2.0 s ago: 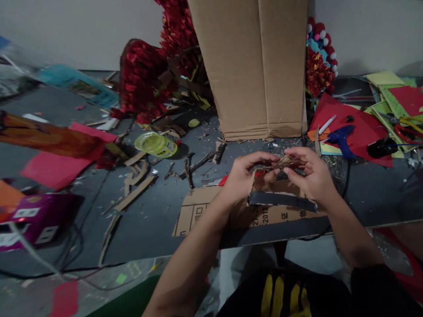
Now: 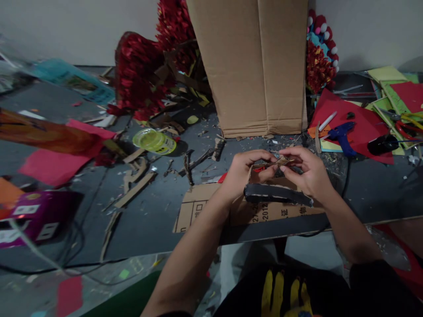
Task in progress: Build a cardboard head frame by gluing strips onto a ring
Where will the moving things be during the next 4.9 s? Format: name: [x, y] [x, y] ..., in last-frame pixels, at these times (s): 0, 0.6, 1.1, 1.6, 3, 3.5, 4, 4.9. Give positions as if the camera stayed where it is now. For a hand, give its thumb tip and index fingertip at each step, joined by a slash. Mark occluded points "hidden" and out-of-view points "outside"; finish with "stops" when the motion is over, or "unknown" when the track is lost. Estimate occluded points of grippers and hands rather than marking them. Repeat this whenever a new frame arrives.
cardboard ring frame with strips: [280, 181] [280, 181] [283, 183] [381, 175] [290, 227] [276, 233] [291, 202] [279, 182]
left hand: [281, 169]/[276, 166] [278, 169]/[278, 166] [280, 173]/[275, 162] [263, 165]/[270, 156] [283, 180]/[288, 193] [279, 194]/[269, 197] [279, 160]/[284, 173] [283, 166]/[281, 164]
right hand: [281, 169]/[276, 154] [279, 169]/[276, 154] [282, 169]/[281, 154] [341, 146]/[333, 138] unknown

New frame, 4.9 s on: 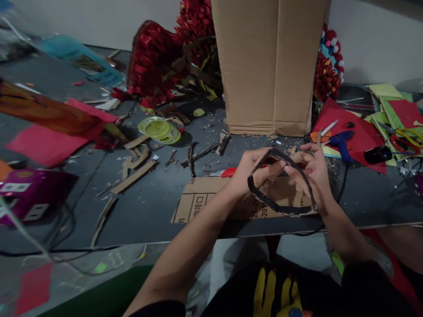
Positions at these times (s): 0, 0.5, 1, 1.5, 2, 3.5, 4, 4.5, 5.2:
cardboard ring frame with strips: [283, 180] [281, 175] [280, 173] [276, 179] [275, 179] [276, 171] [289, 173] [292, 172] [282, 168]
right hand: [283, 169]/[302, 150] [284, 167]/[296, 150] [284, 168]/[294, 152] [284, 167]/[295, 154] [285, 169]/[298, 157] [282, 162]/[284, 170] [285, 160]/[292, 172] [287, 159]/[284, 165] [288, 161]/[284, 172]

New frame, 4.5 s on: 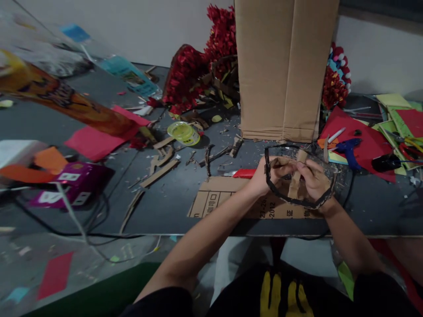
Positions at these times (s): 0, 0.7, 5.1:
cardboard ring frame with strips: [299, 175] [291, 170] [271, 163]
left hand: [296, 167]/[295, 167] [295, 161]/[294, 159] [283, 191]/[279, 172]
right hand: [296, 162]/[292, 168] [296, 164]/[292, 175] [341, 225]/[337, 223]

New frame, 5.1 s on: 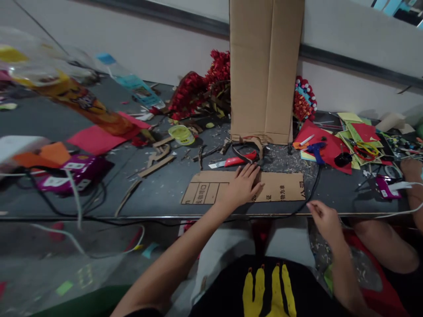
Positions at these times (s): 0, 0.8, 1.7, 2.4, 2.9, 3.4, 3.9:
long flat cardboard sheet: [245, 188] [247, 178] [242, 194] [238, 198] stops
red utility knife: [233, 161] [233, 161] [233, 161] [244, 177] [253, 189] [287, 192] [306, 191]
left hand: [263, 182]/[260, 168] [259, 180]/[263, 180] [234, 171]/[233, 166] unknown
right hand: [308, 206]/[307, 207] [293, 179]/[291, 179] [281, 203]/[278, 203] [288, 198]/[285, 200] [256, 205]/[262, 190] [283, 199]/[286, 188] [306, 199]/[303, 187]

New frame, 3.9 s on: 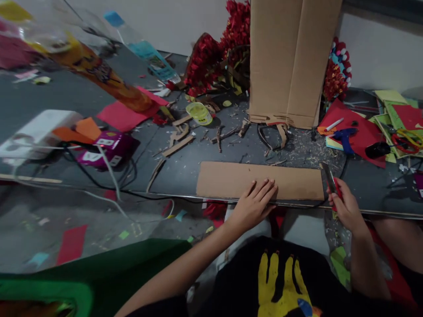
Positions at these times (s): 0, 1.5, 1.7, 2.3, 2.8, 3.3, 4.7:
red utility knife: [332, 185] [283, 173] [283, 173] [283, 173] [285, 173] [290, 173] [322, 176]
left hand: [275, 206]/[277, 188] [271, 204]/[274, 191] [271, 203]/[274, 191] [271, 203]/[273, 192] [271, 202]/[272, 191] stops
right hand: [330, 192]/[328, 179] [295, 180]/[274, 174] [295, 179]/[273, 174] [295, 179]/[272, 175] [298, 180]/[274, 175] [304, 178]/[279, 175] [333, 175]/[309, 177]

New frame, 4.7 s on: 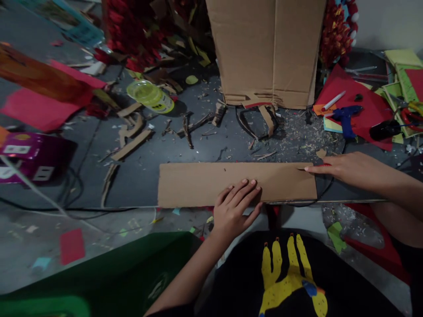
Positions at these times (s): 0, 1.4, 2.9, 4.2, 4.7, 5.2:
red utility knife: [321, 168] [341, 168] [249, 166] [277, 165] [258, 146] [245, 124]
left hand: [258, 200]/[261, 188] [261, 201]/[262, 189] [262, 202]/[261, 189] [264, 206]/[266, 192] [231, 182]/[232, 166] [234, 181]/[221, 159]
right hand: [333, 166]/[306, 169] [359, 171]/[330, 165] [259, 177]/[236, 167] [290, 168]/[264, 167] [262, 148]/[249, 151] [232, 159]/[245, 150]

